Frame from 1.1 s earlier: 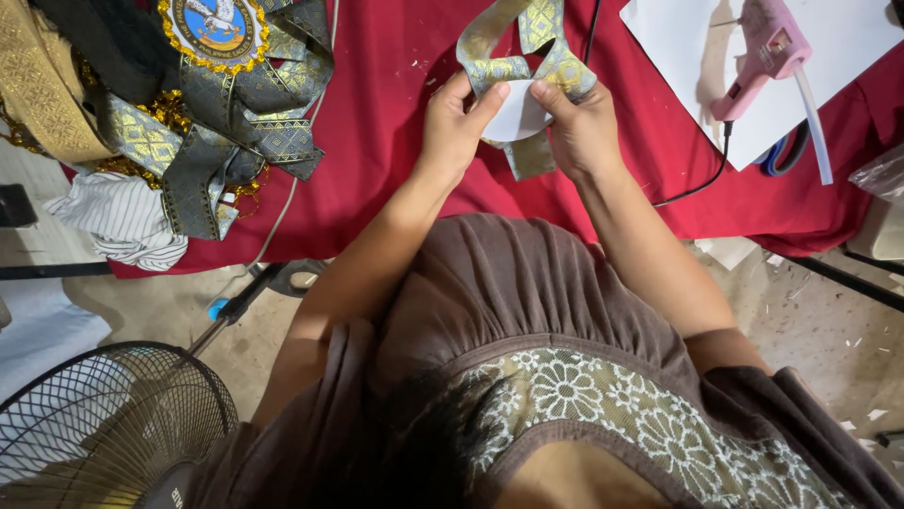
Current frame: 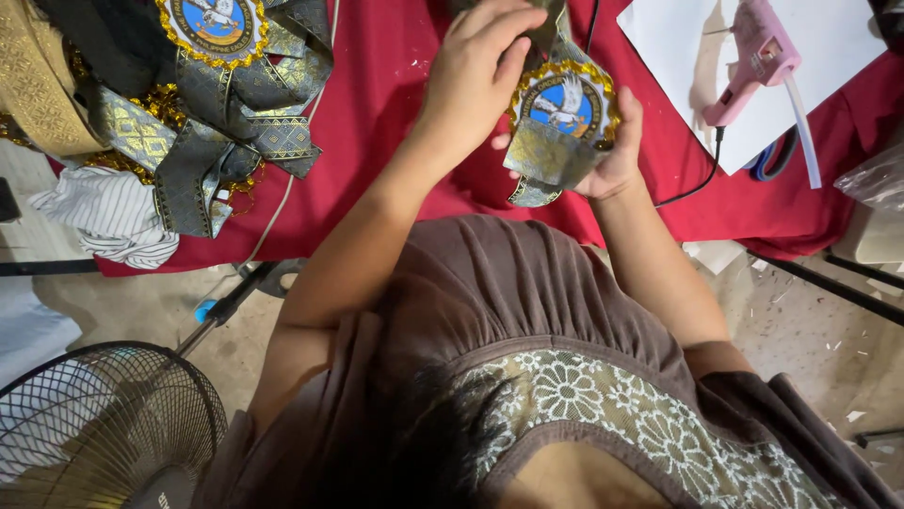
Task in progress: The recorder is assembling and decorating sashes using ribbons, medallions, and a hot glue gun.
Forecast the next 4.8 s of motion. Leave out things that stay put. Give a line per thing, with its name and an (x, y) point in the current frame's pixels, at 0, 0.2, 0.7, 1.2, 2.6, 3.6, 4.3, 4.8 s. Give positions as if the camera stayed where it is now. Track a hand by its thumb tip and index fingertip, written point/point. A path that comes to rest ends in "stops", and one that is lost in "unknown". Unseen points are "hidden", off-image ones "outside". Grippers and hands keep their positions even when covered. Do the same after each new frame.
grey-gold ribbon sash with eagle medallion: (562, 109) (571, 111) (585, 112) (585, 106) (517, 101) (512, 97) (511, 114) (508, 95)
left hand: (522, 41)/(537, 10) (519, 46)/(528, 23) (552, 81)/(554, 68) (557, 77)/(564, 44) (490, 94)/(499, 88) (493, 100)/(493, 96) (497, 101)/(503, 94) (485, 83)/(517, 71)
right hand: (630, 81)/(536, 72) (649, 86)/(544, 70) (665, 87)/(560, 76) (664, 87)/(574, 66) (545, 90)/(555, 65) (527, 109)/(521, 100) (570, 63)/(558, 65) (494, 114)/(532, 51)

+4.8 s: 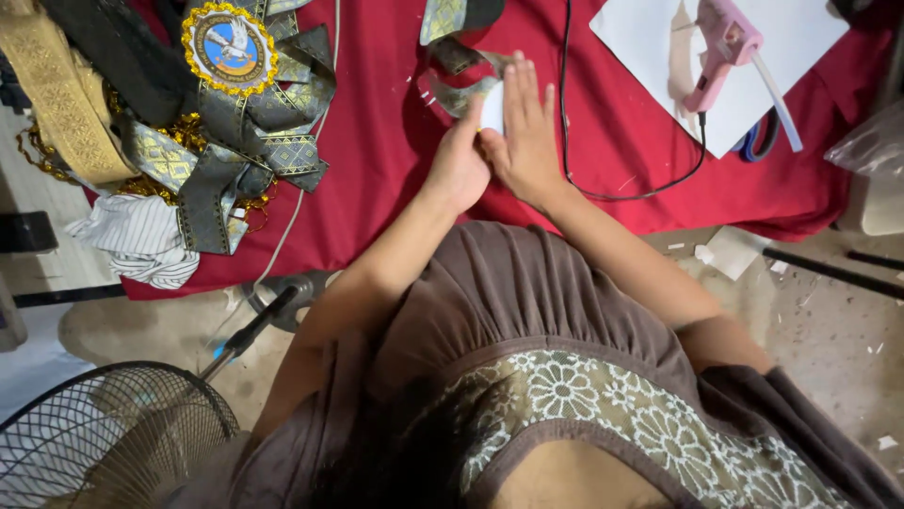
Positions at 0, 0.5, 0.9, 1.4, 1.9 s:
grey-gold ribbon sash with eagle medallion: (494, 109) (496, 108) (497, 110) (485, 101) (512, 50)
left hand: (472, 99)/(501, 87) (491, 99)/(532, 84) (483, 100)/(528, 94) (462, 85)/(515, 78) (454, 6)/(528, 12)
right hand: (482, 127)/(512, 68) (509, 83)/(527, 21) (507, 82)/(516, 31) (481, 88)/(498, 33) (480, 146)/(524, 74)

